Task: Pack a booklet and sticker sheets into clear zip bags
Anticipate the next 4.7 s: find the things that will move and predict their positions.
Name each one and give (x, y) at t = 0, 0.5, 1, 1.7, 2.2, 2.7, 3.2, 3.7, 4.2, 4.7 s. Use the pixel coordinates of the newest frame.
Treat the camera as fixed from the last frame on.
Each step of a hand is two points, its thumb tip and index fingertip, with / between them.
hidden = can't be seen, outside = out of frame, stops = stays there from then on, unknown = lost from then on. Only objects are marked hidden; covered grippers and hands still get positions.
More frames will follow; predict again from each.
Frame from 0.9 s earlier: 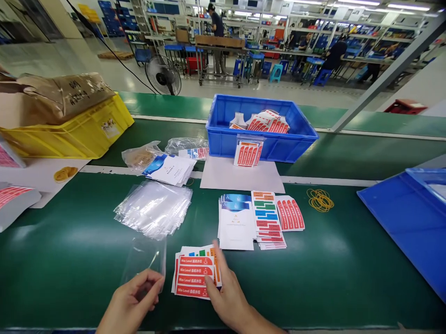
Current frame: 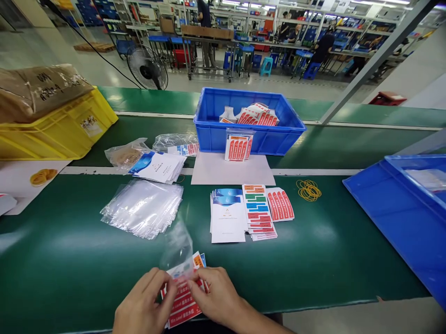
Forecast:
booklet and sticker sheet set: (185, 292) (192, 272) (220, 260) (219, 287) (213, 283) (199, 277) (167, 262) (181, 270) (200, 259) (199, 270)
clear zip bag: (177, 252) (154, 280) (127, 269) (162, 280) (167, 262) (169, 266) (175, 260) (182, 267) (200, 257) (199, 270)
left hand: (174, 281)/(169, 293) (153, 286)/(145, 300) (147, 276)/(140, 285) (198, 272)/(197, 284) (198, 277)/(201, 282) (198, 280)/(197, 288) (158, 265)/(165, 268) (177, 266)/(176, 288) (182, 269)/(185, 250) (193, 275)/(197, 277)
right hand: (192, 282)/(191, 290) (202, 272)/(194, 268) (222, 265)/(216, 264) (223, 284)/(218, 276) (215, 274)/(208, 273) (205, 272)/(197, 266) (208, 285)/(205, 266) (180, 332)/(197, 266) (217, 267)/(213, 269) (216, 266)/(209, 267)

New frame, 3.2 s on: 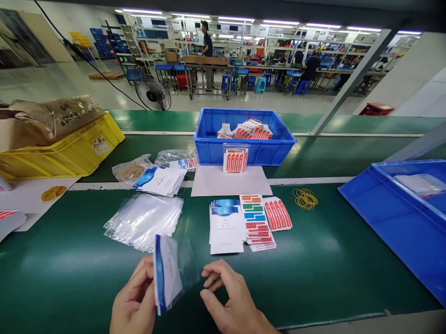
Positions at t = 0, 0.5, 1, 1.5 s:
booklet and sticker sheet set: (166, 273) (180, 279) (198, 267) (196, 279)
clear zip bag: (174, 271) (180, 276) (198, 266) (196, 279)
left hand: (157, 275)/(164, 279) (175, 274)/(175, 297) (181, 279)/(184, 260) (191, 284)/(195, 286)
right hand: (206, 296)/(202, 276) outside/(194, 274) (213, 275)/(209, 277) (213, 275)/(206, 276)

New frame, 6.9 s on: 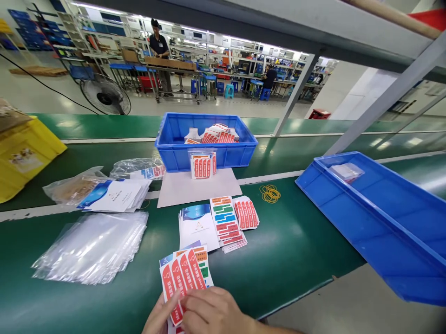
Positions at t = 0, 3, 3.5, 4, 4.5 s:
booklet and sticker sheet set: (186, 281) (153, 316) (163, 298) (183, 284) (186, 308)
clear zip bag: hidden (141, 277) (79, 313) (57, 328) (116, 318)
right hand: (184, 328)/(178, 329) (161, 309)/(156, 317) (170, 295)/(167, 286) (186, 290)/(180, 288) (189, 296)/(189, 292)

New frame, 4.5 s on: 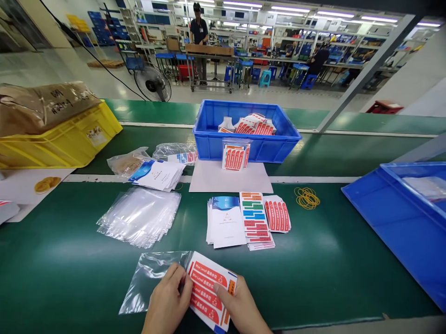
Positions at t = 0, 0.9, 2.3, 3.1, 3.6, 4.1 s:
booklet and sticker sheet set: (211, 291) (211, 291) (181, 273) (165, 280) (202, 295) (206, 301)
clear zip bag: (153, 280) (158, 277) hidden (168, 278) (204, 291) (205, 294)
left hand: (188, 276)/(186, 289) (193, 276)/(193, 280) unknown
right hand: (216, 283)/(213, 276) (214, 285)/(214, 276) (203, 278)/(206, 274) (188, 287)/(199, 274) (212, 275)/(212, 288) (216, 272)/(217, 282)

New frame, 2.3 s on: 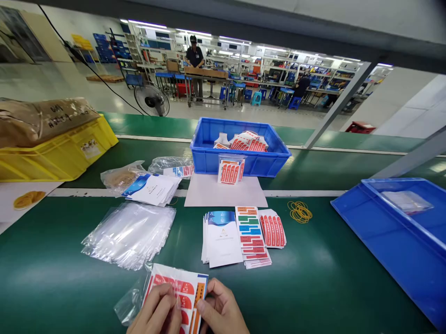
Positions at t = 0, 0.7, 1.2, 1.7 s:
booklet and sticker sheet set: (176, 299) (157, 308) (199, 324) (203, 330)
clear zip bag: hidden (161, 306) (201, 318) (202, 323)
right hand: (200, 303)/(202, 299) (183, 315)/(194, 299) (210, 300)/(210, 314) (214, 296)/(214, 307)

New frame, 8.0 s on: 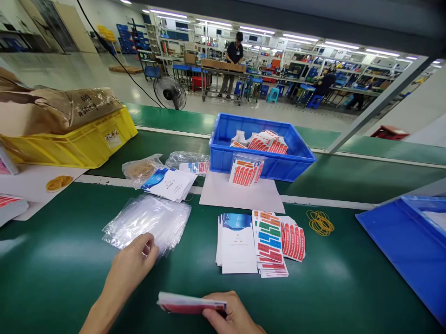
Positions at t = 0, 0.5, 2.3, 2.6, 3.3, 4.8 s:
booklet and sticker sheet set: (192, 304) (196, 296) (191, 289) (195, 292) (202, 316) (192, 308)
clear zip bag: (153, 225) (162, 240) (70, 320) (119, 308) (139, 306) (147, 310)
left hand: (155, 244)/(154, 248) (173, 277)/(165, 290) (121, 302)/(115, 312) (153, 295)/(151, 310) (180, 294)/(177, 308) (185, 311)/(185, 327)
right hand: (206, 311)/(201, 296) (202, 298)/(198, 287) (202, 314)/(193, 297) (199, 304)/(194, 292) (209, 307)/(206, 300) (208, 301)/(201, 291)

